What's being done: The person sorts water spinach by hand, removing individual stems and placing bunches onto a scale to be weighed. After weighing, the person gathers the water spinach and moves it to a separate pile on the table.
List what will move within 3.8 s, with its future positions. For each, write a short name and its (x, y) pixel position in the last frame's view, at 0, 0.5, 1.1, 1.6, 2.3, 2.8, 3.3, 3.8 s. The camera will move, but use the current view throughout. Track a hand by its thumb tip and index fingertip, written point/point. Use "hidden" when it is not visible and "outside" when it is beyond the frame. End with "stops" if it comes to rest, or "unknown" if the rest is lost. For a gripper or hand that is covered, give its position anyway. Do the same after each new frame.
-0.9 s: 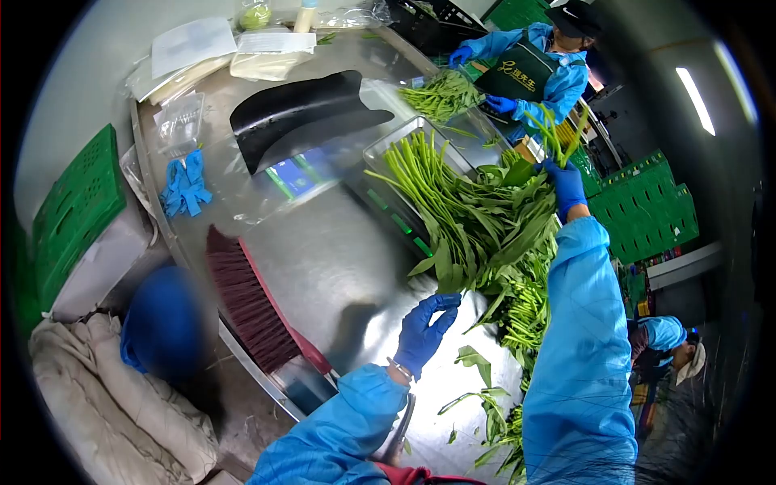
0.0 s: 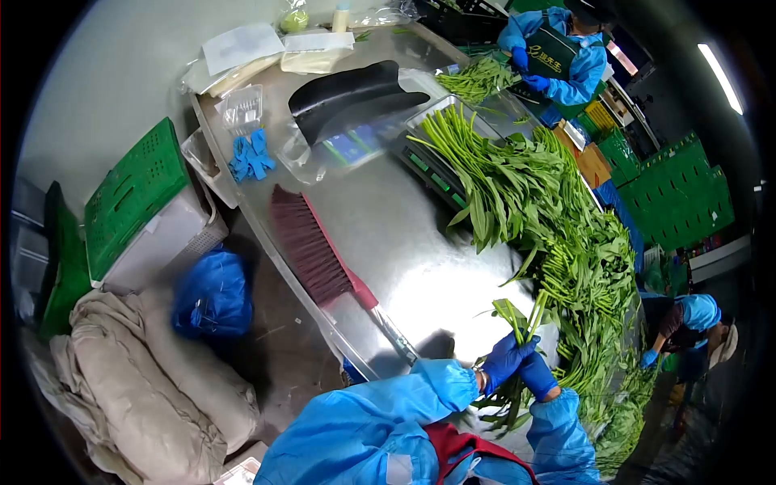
bunch of water spinach: (519, 358) (503, 368) (551, 430) (546, 436) (580, 418) (569, 422) (559, 428) (590, 447)
left hand: (536, 345)/(534, 340) (503, 327)/(508, 331) (561, 402)/(563, 404) (554, 420)/(554, 416) (581, 426)/(583, 417) (573, 430)/(576, 416) (557, 448)/(557, 431) (501, 349)/(505, 328)
right hand: (511, 361)/(510, 348) (529, 391)/(529, 386) (587, 398)/(589, 381) (589, 387)/(592, 378) (589, 422)/(587, 401) (577, 423)/(570, 406) (562, 442)/(563, 413) (611, 451)/(611, 431)

